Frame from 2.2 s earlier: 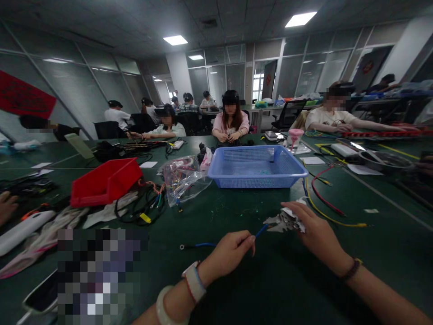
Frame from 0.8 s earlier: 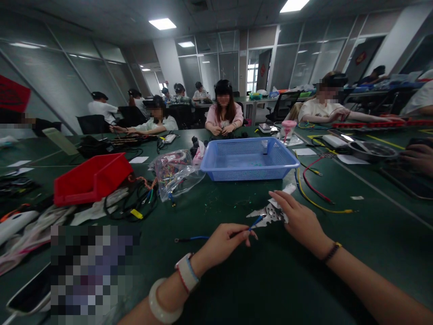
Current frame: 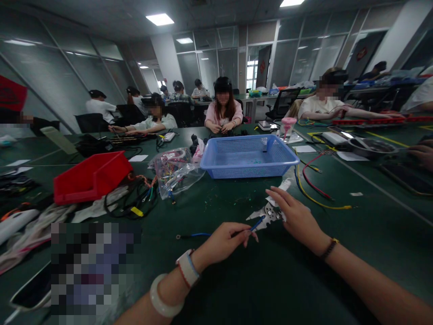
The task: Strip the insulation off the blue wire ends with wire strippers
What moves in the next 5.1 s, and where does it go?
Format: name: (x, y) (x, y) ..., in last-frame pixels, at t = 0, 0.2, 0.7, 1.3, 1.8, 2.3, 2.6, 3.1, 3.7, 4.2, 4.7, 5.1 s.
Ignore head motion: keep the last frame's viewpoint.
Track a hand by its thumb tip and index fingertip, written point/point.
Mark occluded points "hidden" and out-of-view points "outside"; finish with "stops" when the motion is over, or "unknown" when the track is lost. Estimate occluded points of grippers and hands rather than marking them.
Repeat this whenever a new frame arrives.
right hand: (289, 214)/(267, 192) (287, 213)/(265, 192) (286, 215)/(266, 192) (286, 215)/(266, 192) (285, 216)/(266, 192) (286, 213)/(268, 197) (283, 209)/(270, 198) (277, 208)/(273, 204) (279, 208)/(275, 208) (281, 206)/(273, 198) (284, 206)/(267, 195) (286, 208)/(266, 194)

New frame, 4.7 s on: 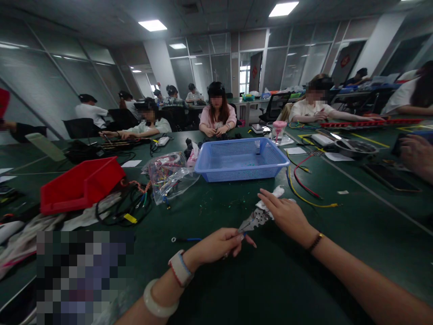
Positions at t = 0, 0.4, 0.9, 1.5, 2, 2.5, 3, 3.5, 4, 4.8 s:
blue wire with ring terminal: (242, 234) (243, 233) (244, 234) (244, 233) (246, 234) (245, 236) (248, 241) stops
left hand: (246, 236)/(253, 245) (248, 236)/(250, 248) (249, 237)/(251, 245) (250, 238)/(252, 246) (251, 240)/(254, 250) (251, 241)/(254, 252) (250, 245)/(253, 257) stops
right hand: (276, 206)/(260, 196) (279, 209)/(260, 196) (277, 213)/(257, 193) (276, 211)/(260, 194) (274, 208)/(263, 199) (274, 210)/(261, 200) (276, 213)/(257, 200) (269, 211)/(259, 204) (269, 210)/(263, 207) (273, 215)/(256, 201)

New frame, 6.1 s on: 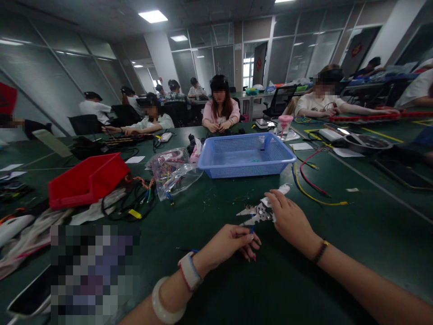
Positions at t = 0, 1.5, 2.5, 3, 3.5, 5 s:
left hand: (259, 237)/(261, 244) (257, 241)/(261, 251) (257, 243)/(263, 253) (258, 239)/(261, 245) (259, 239)/(262, 245) (259, 244)/(263, 255)

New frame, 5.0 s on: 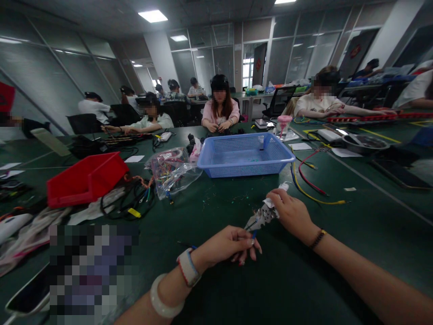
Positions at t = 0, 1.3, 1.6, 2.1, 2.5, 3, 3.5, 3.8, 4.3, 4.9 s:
blue wire with ring terminal: (252, 237) (252, 231) (252, 231) (251, 230) (251, 235) (260, 249) (257, 257) (260, 260) (261, 263) (261, 265)
wire strippers with white handles: (267, 212) (269, 207) (271, 207) (269, 209) (270, 206) (269, 208) (261, 212) (258, 217) (260, 215) (262, 216)
left hand: (258, 242)/(262, 252) (257, 234)/(260, 243) (255, 233)/(259, 245) (255, 233)/(261, 243) (256, 244)/(267, 231) (263, 249)/(274, 247) (265, 246)/(266, 251) (267, 249)/(267, 254) (268, 254)/(268, 260) (267, 257)/(267, 262)
right hand: (276, 203)/(268, 198) (279, 200)/(272, 196) (281, 197)/(275, 193) (283, 201)/(273, 196) (287, 203)/(274, 197) (283, 205)/(271, 199) (279, 211)/(262, 198) (275, 212)/(259, 200) (272, 209)/(263, 205) (277, 214)/(258, 195)

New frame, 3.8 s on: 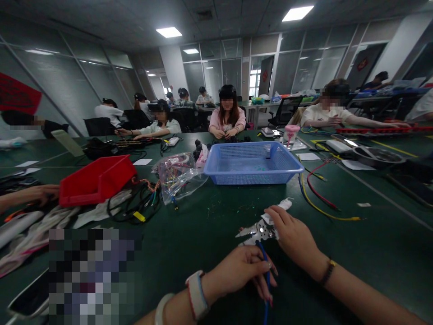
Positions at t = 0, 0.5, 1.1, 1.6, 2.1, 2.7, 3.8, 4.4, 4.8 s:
left hand: (276, 266)/(275, 272) (277, 272)/(276, 279) (276, 275)/(275, 281) (278, 277)/(276, 284) (275, 266)/(280, 274) (275, 264)/(275, 271) (274, 262)/(273, 270) (275, 266)/(275, 275) (272, 262)/(273, 272)
right hand: (283, 225)/(266, 211) (280, 221)/(270, 216) (285, 227)/(265, 205) (283, 222)/(269, 213) (284, 224)/(267, 209) (281, 226)/(267, 207) (278, 224)/(271, 220) (279, 229)/(264, 213) (281, 233)/(262, 214)

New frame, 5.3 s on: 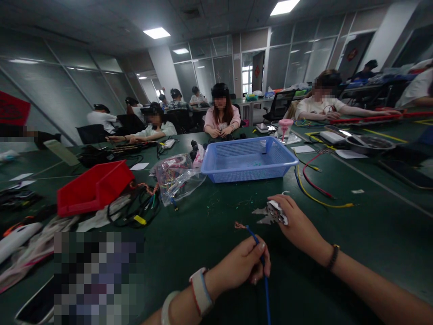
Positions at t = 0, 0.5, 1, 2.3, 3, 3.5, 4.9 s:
blue wire with ring terminal: (265, 269) (263, 269) (262, 267) (244, 276) (252, 262) (257, 262) (259, 264)
wire strippers with white handles: (275, 213) (273, 214) (274, 216) (297, 190) (304, 155) (305, 147) (285, 209)
left hand: (266, 242)/(267, 254) (263, 236)/(263, 254) (264, 236)/(261, 253) (262, 238)/(263, 256) (253, 226)/(264, 237) (265, 241)/(264, 242) (263, 238)/(271, 248)
right hand: (281, 216)/(268, 201) (286, 215)/(272, 203) (285, 215)/(271, 208) (311, 189)/(301, 182) (316, 156)/(312, 153) (314, 145)/(314, 150) (291, 211)/(279, 197)

